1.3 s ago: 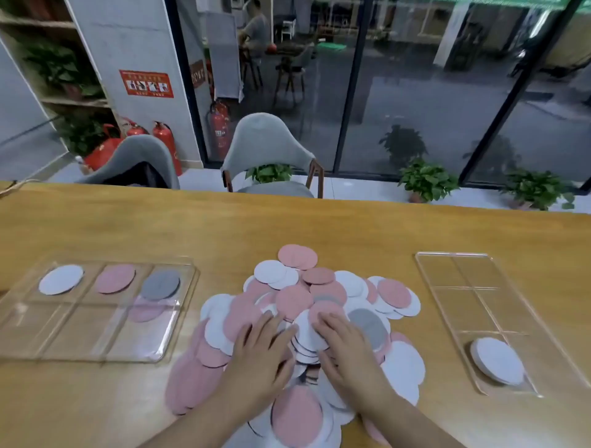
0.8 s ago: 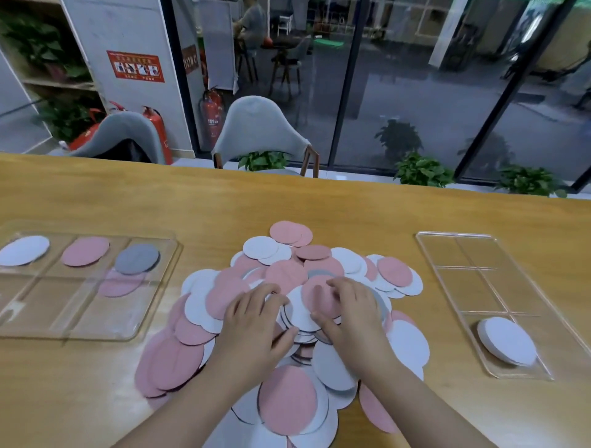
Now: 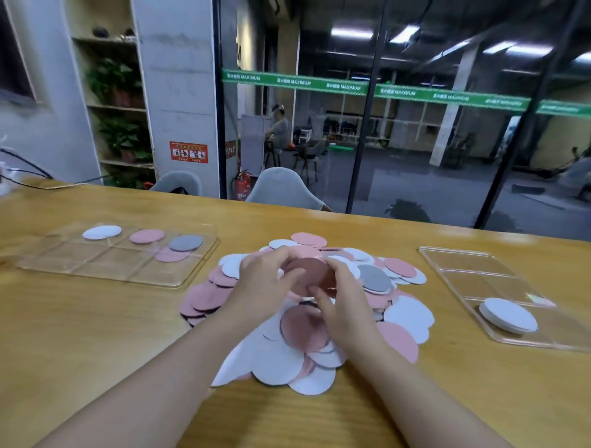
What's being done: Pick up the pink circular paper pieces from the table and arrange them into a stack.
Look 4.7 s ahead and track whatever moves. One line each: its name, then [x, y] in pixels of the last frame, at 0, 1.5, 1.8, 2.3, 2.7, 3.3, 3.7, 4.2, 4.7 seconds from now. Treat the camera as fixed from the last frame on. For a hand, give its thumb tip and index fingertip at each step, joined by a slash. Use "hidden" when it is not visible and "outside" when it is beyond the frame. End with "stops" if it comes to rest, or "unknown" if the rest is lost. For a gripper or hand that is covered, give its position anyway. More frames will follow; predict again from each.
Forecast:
stack of pink paper circles: [309, 276] [259, 263] [259, 263] [262, 269] [266, 267] [257, 263] [249, 263] [246, 249] [235, 244]
pink paper circle: hidden [286, 298] [289, 293] [276, 275] hidden hidden hidden hidden hidden
pink paper circle: [306, 252] [306, 252] [306, 252] [306, 252] [306, 252] [301, 248] [273, 251] hidden hidden
left hand: [303, 268]/[304, 265] [253, 259]/[267, 244] [248, 261]/[267, 242] [272, 266]/[282, 252] [258, 261]/[276, 242] [243, 260]/[259, 238] [250, 240]/[254, 229] [243, 245]/[236, 216] [232, 243]/[235, 220]
right hand: [311, 284]/[314, 259] [287, 294]/[291, 285] [296, 279]/[297, 280] [292, 277]/[291, 279] [297, 264]/[295, 260] [289, 252]/[303, 230] [266, 274]/[275, 232] [272, 269]/[279, 245] [240, 291]/[247, 288]

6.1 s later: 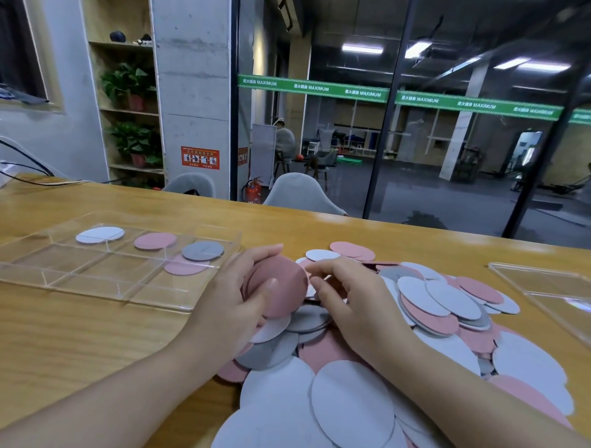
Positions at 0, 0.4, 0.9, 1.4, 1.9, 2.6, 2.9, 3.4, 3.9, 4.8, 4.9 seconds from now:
stack of pink paper circles: [273, 285] [249, 272] [241, 275] [247, 277] [246, 272] [232, 276] [231, 267] [229, 264] [224, 267] [233, 269] [235, 277]
pink paper circle: [306, 266] [292, 275] [288, 269] [290, 283] hidden hidden hidden hidden hidden hidden hidden
pink paper circle: [274, 307] [274, 307] [274, 307] [274, 307] [274, 307] [262, 302] [271, 286] hidden hidden hidden hidden
pink paper circle: hidden [240, 325] [240, 325] [240, 325] [240, 325] [240, 325] [240, 325] [240, 325] [236, 321] [243, 273] hidden
left hand: [275, 279]/[288, 248] [246, 261]/[249, 227] [234, 260]/[235, 237] [236, 265]/[252, 230] [244, 269]/[254, 223] [222, 275]/[245, 244] [232, 241]/[245, 233] [231, 254]/[242, 229] [218, 255]/[241, 231] [247, 252]/[246, 233] [243, 255]/[244, 234]
right hand: [309, 276]/[299, 271] [299, 264]/[300, 244] [278, 280]/[281, 237] [301, 262]/[301, 261] [274, 281]/[283, 276] [275, 294]/[274, 300] [284, 276]/[282, 280] [262, 283]/[268, 275] [219, 337]/[236, 290] [271, 280]/[257, 261] [265, 285]/[250, 258]

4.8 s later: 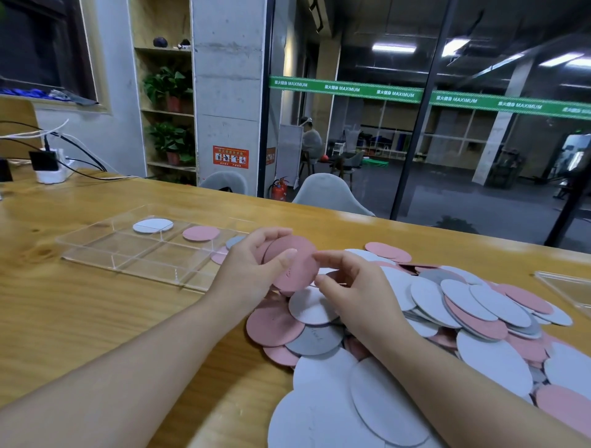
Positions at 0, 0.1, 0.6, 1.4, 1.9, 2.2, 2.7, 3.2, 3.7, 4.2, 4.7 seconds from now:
stack of pink paper circles: [282, 261] [283, 269] [260, 253] [289, 273] [287, 255] [307, 263] [346, 287] [350, 307] [375, 333] [354, 316] [356, 308]
pink paper circle: [274, 324] [274, 324] [271, 321] [318, 279] hidden hidden hidden hidden hidden hidden hidden
pink paper circle: [385, 341] [385, 341] [385, 341] [385, 341] [385, 341] [385, 341] [420, 366] [420, 362] [473, 389] hidden hidden
pink paper circle: hidden hidden hidden hidden hidden hidden hidden [383, 362] [383, 362] [377, 352] [394, 328]
left hand: [295, 246]/[295, 228] [291, 249]/[293, 229] [264, 229]/[268, 210] [297, 248]/[310, 241] [286, 243]/[292, 215] [305, 248]/[319, 223] [344, 267]/[361, 245] [339, 286]/[378, 270] [387, 325]/[416, 301] [351, 290]/[381, 280] [361, 278]/[373, 268]
right hand: [317, 274]/[305, 255] [311, 278]/[300, 251] [255, 332]/[270, 304] [315, 263]/[316, 265] [324, 251]/[326, 260] [378, 314]/[380, 318] [394, 364]/[378, 323] [413, 346]/[403, 345] [399, 326]/[398, 326] [394, 363]/[382, 352] [435, 324]/[421, 326]

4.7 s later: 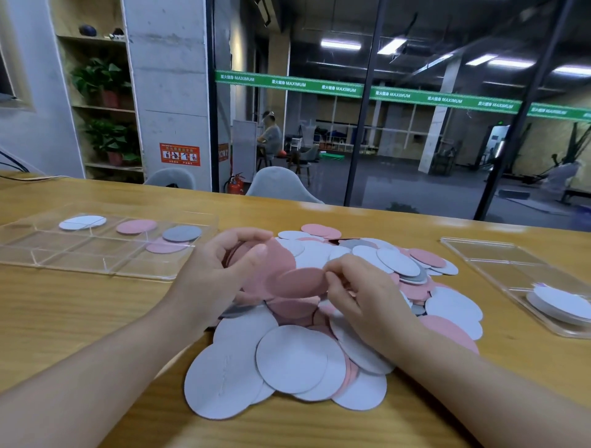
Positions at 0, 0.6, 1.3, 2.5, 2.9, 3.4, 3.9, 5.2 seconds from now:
stack of pink paper circles: [262, 268] [271, 281] [262, 271] [257, 265] [254, 266] [258, 270] [268, 274] [258, 265]
pink paper circle: hidden hidden hidden [290, 299] [289, 290] [294, 278] hidden hidden
pink paper circle: hidden hidden hidden hidden [294, 312] [294, 312] [294, 312] [293, 271]
left hand: [267, 243]/[275, 233] [279, 272]/[292, 252] [268, 259]/[280, 237] [262, 257]/[278, 234] [258, 259]/[275, 236] [269, 241]/[279, 240] [274, 272]/[296, 242] [265, 243]/[274, 229]
right hand: [329, 275]/[323, 280] [319, 275]/[319, 262] [298, 317]/[297, 298] [291, 308]/[286, 285] [298, 290]/[309, 305] [316, 263]/[313, 273] [300, 292]/[312, 290] [310, 270]/[313, 279]

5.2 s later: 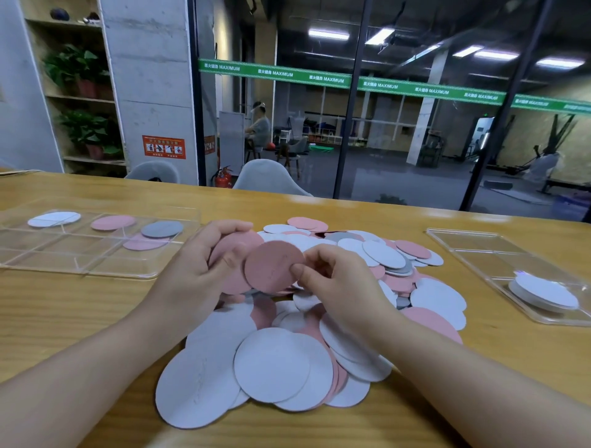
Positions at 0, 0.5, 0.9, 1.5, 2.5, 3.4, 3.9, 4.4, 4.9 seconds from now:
stack of pink paper circles: [237, 261] [253, 274] [258, 281] [261, 285] [267, 286] [262, 286] [282, 296] [282, 298] [281, 302]
pink paper circle: [314, 323] [314, 323] [316, 320] [293, 289] hidden hidden hidden hidden hidden
pink paper circle: [332, 371] [332, 371] [332, 371] [332, 371] [304, 364] [286, 297] hidden hidden hidden
pink paper circle: [375, 272] [375, 272] [375, 272] [375, 272] [375, 272] [375, 272] [375, 272] [375, 272] [353, 266]
left hand: [245, 238]/[254, 223] [263, 270]/[268, 240] [268, 278]/[274, 248] [271, 274]/[281, 250] [272, 278]/[280, 253] [275, 273]/[282, 248] [289, 293]/[305, 256] [290, 294]/[305, 253] [291, 292]/[311, 267]
right hand: [293, 265]/[296, 274] [307, 302]/[303, 297] [321, 311]/[312, 305] [305, 270]/[311, 272] [293, 354]/[303, 336] [305, 283]/[317, 281] [292, 287]/[288, 250] [344, 269]/[335, 259] [356, 268]/[360, 272]

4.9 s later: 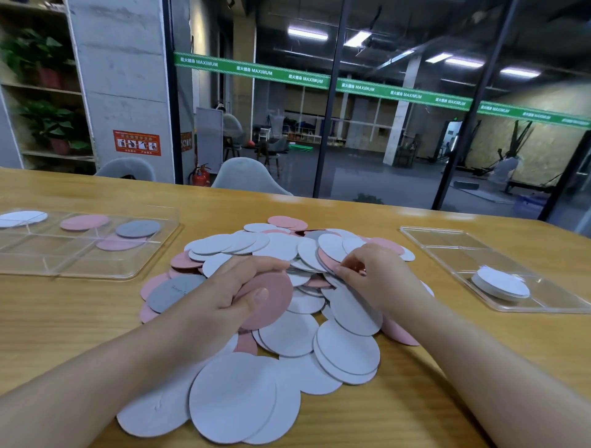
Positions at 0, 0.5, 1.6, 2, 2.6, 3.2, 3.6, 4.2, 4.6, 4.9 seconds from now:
stack of pink paper circles: [262, 298] [262, 298] [276, 269] [311, 281] [310, 295] [312, 298] [309, 299] [314, 298] stops
pink paper circle: [331, 261] [333, 259] [341, 278] [346, 288] hidden hidden hidden hidden hidden hidden
pink paper circle: [401, 331] [401, 331] [401, 331] [401, 331] [406, 321] [404, 299] [362, 286] hidden hidden hidden
left hand: [272, 288]/[291, 263] [266, 292]/[291, 263] [267, 258]/[287, 227] [347, 282]/[332, 246] [310, 291]/[326, 260] [309, 293]/[329, 266] [308, 290]/[328, 264] [310, 302]/[327, 265] [311, 303]/[329, 263] [313, 302]/[331, 260]
right hand: [334, 264]/[338, 268] [337, 259]/[342, 265] [364, 261]/[352, 264] [359, 270]/[352, 279] [397, 330]/[386, 294] [412, 276]/[409, 277] [378, 268]/[378, 271] [373, 263]/[374, 270] [401, 253]/[398, 252] [392, 243]/[393, 239]

